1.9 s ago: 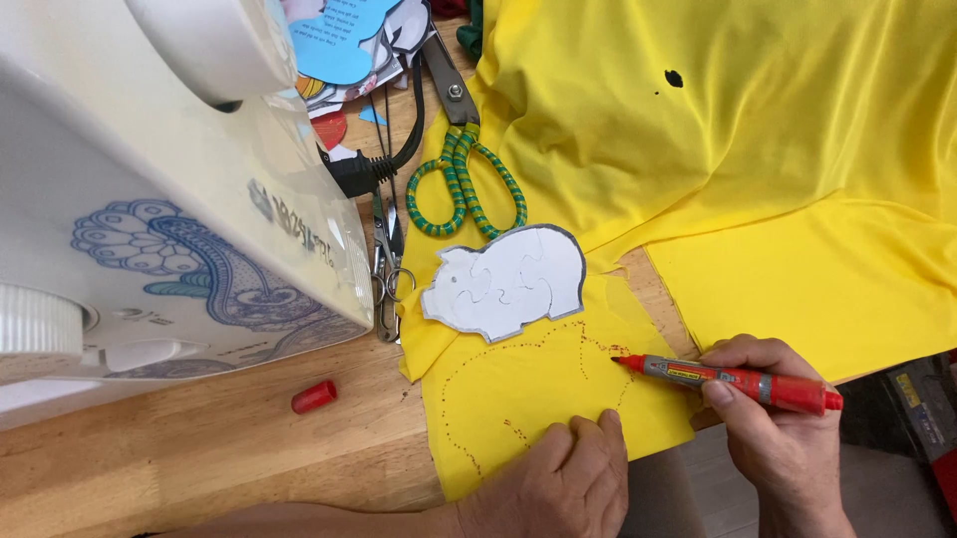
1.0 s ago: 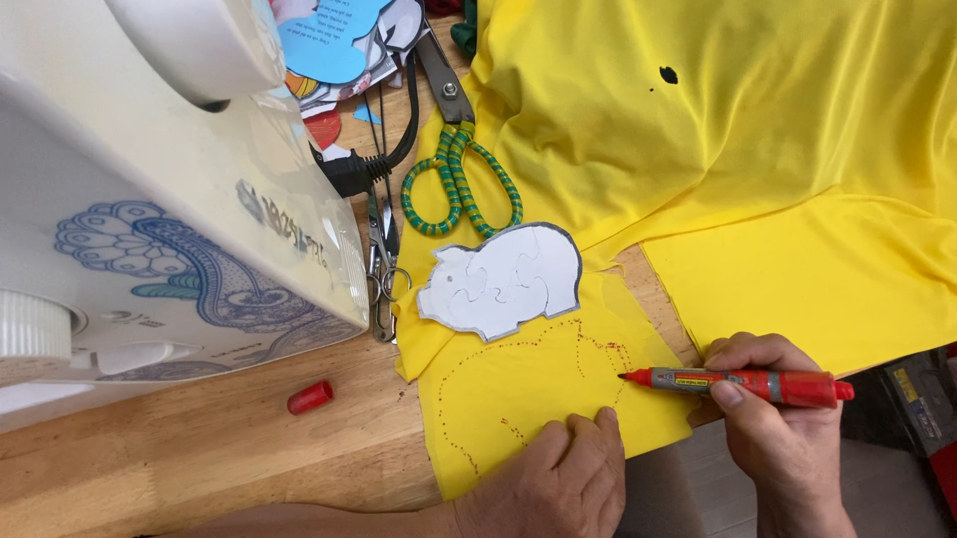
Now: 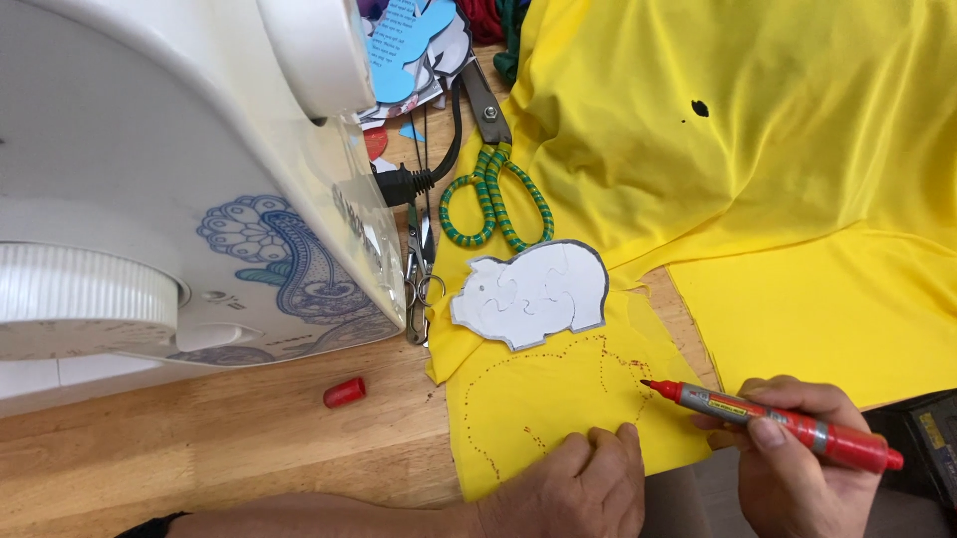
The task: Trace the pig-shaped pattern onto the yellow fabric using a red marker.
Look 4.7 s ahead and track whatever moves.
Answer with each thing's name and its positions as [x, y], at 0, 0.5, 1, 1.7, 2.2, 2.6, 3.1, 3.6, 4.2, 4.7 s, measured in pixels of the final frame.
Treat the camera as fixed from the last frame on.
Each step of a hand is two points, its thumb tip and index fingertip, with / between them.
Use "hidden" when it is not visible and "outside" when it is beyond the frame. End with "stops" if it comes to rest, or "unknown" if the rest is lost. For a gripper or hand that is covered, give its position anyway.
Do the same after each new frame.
red marker: [772, 423] [839, 468] [799, 508] [730, 481] [729, 454] [731, 455] [732, 451] [739, 449] [700, 466] [694, 457]
left hand: [625, 468]/[628, 450] [626, 470]/[637, 458] [625, 487]/[638, 465] [624, 483]/[624, 454] [621, 473]/[618, 448] [616, 468]/[620, 445] [619, 471]/[619, 447] [623, 472]/[619, 445] [621, 480]/[626, 447] [626, 483]/[624, 453]
right hand: [760, 425]/[762, 401] [833, 467]/[840, 448] [775, 494]/[782, 478] [701, 473]/[722, 452] [710, 450]/[729, 432] [712, 454]/[731, 434] [714, 448]/[730, 430] [722, 449]/[739, 429] [669, 470]/[684, 442] [664, 465]/[676, 430]

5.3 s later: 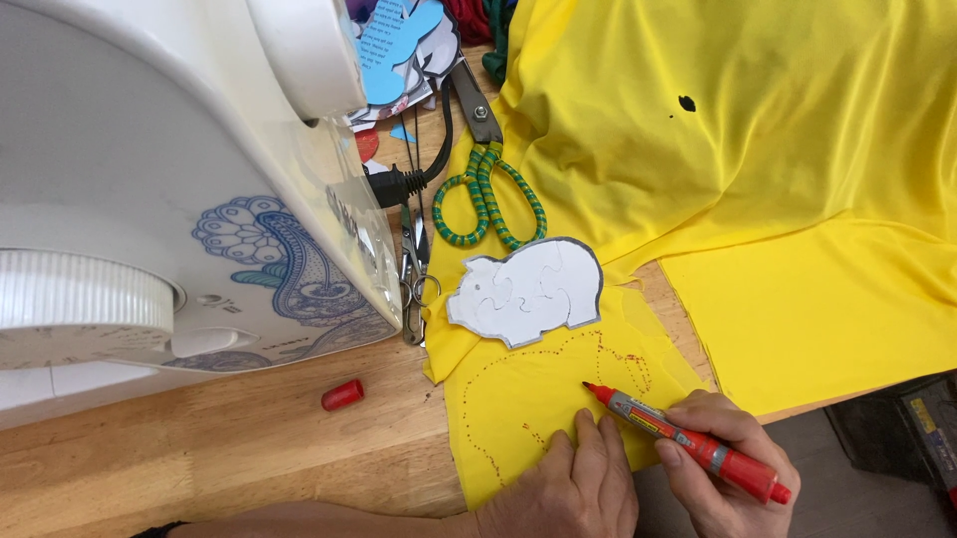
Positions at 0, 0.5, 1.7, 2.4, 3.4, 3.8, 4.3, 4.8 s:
red marker: [686, 439] [718, 448] [684, 422] [683, 422] [722, 426] [736, 434] [713, 435] [715, 433]
right hand: [661, 445]/[676, 416] [696, 445]/[709, 423] [661, 433]/[675, 403] [662, 433]/[675, 403] [702, 432]/[716, 408] [721, 436]/[736, 414] [695, 437]/[706, 417] [699, 434]/[707, 414]

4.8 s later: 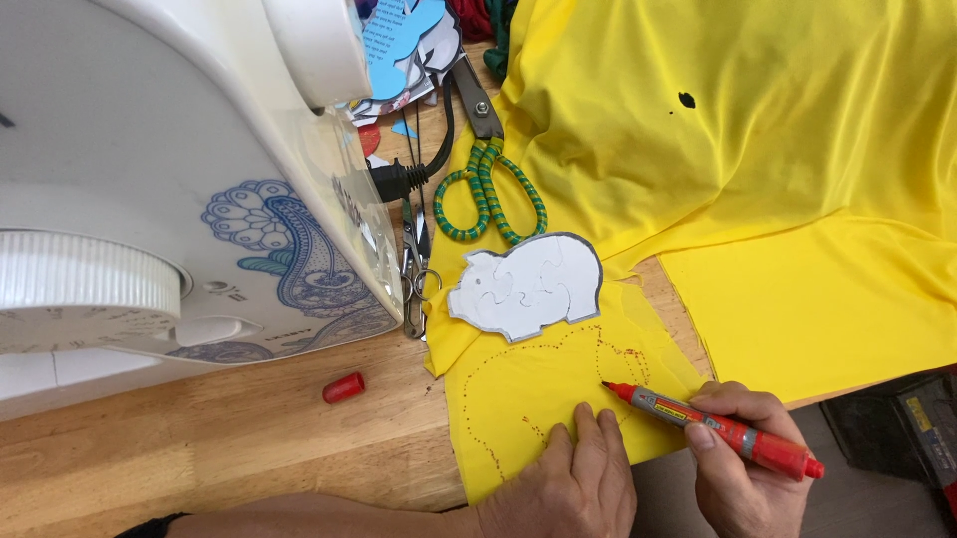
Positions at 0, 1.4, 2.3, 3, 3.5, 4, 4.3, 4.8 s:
red marker: [713, 426] [692, 419] [689, 426] [678, 423] stops
left hand: [617, 465]/[617, 438] [616, 464]/[617, 439] [552, 392]/[526, 419] [523, 383]/[549, 369] stops
right hand: [698, 427]/[705, 407] [672, 421]/[684, 401] [669, 430]/[679, 409] [658, 431]/[668, 404] stops

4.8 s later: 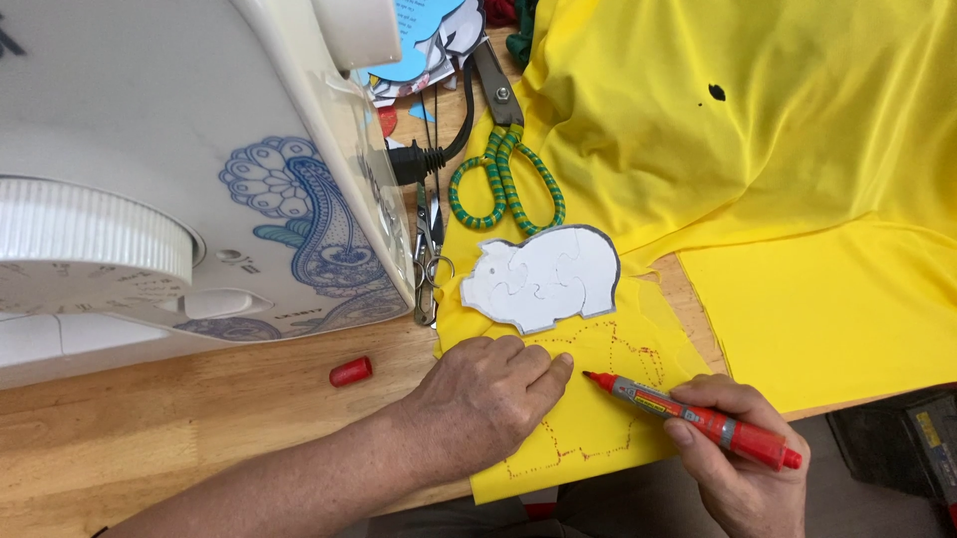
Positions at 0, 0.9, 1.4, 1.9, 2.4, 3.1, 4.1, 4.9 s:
red marker: [692, 417] [772, 421] [765, 399] [781, 416] [776, 419] [773, 422] stops
right hand: [674, 427]/[684, 398] [755, 420]/[753, 402] [750, 397]/[747, 383] [765, 415]/[767, 400] [760, 416]/[760, 402] [760, 419]/[756, 407] [755, 424]/[750, 408] [752, 423]/[748, 408]

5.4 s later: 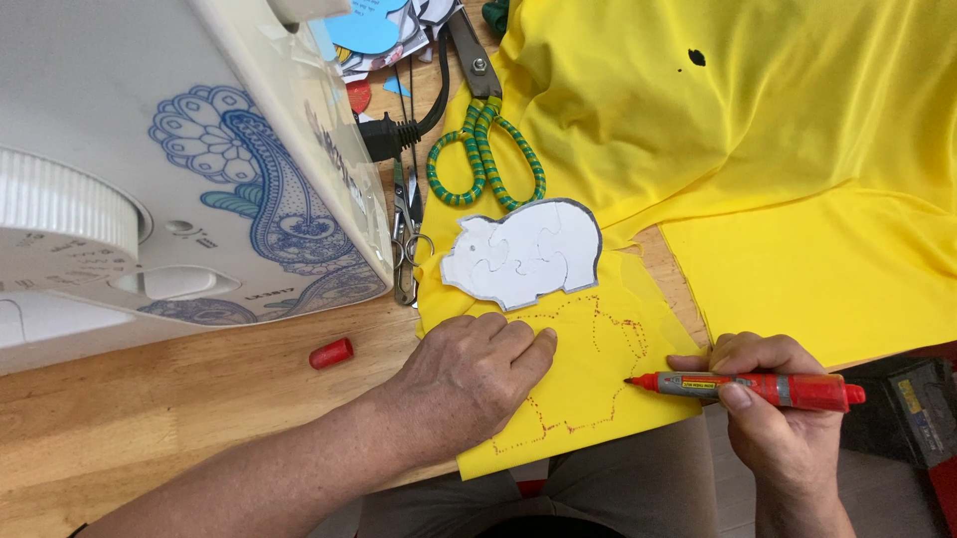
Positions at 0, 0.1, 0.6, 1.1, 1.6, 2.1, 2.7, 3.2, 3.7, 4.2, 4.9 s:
red marker: [745, 389] [743, 389] [741, 387] [744, 390] [739, 392] [738, 390] [735, 389] [730, 384] [725, 378] stops
left hand: [516, 355]/[544, 336] [515, 352]/[545, 335] [515, 349]/[545, 335] [518, 352]/[545, 335] [519, 349]/[544, 337] [516, 352]/[545, 335] [518, 350]/[545, 336] [524, 357]/[546, 338] [520, 349]/[545, 335] [579, 416]/[584, 364] [586, 467]/[593, 375]
right hand: [730, 389]/[725, 375] [727, 390]/[725, 373] [726, 389]/[721, 374] [729, 392]/[726, 375] [723, 396]/[721, 377] [723, 395]/[718, 376] [719, 392]/[718, 374] [712, 387]/[715, 372] [707, 379]/[709, 361] stops

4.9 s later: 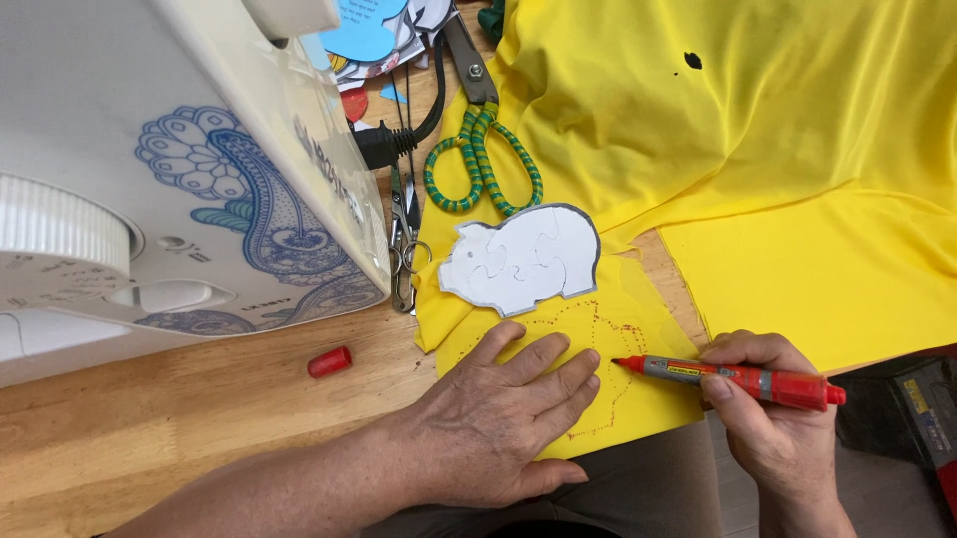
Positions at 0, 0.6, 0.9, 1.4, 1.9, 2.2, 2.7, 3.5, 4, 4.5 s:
red marker: [728, 378] [735, 375] [743, 375] [752, 376] [757, 376] [760, 374] [755, 373] [769, 367] [716, 357] [710, 358]
left hand: [585, 475]/[591, 382] [583, 477]/[590, 382] [583, 475]/[590, 383] [583, 475]/[590, 383] [580, 477]/[590, 383] [589, 489]/[585, 402] [587, 495]/[578, 409] [592, 503]/[573, 421] stops
right hand: [710, 380]/[715, 361] [720, 374]/[727, 357] [728, 372]/[733, 355] [737, 373]/[741, 360] [745, 371]/[747, 360] [749, 370]/[751, 359] [741, 369]/[745, 357] [763, 363]/[766, 348] [701, 359]/[703, 340] [694, 360]/[698, 341]

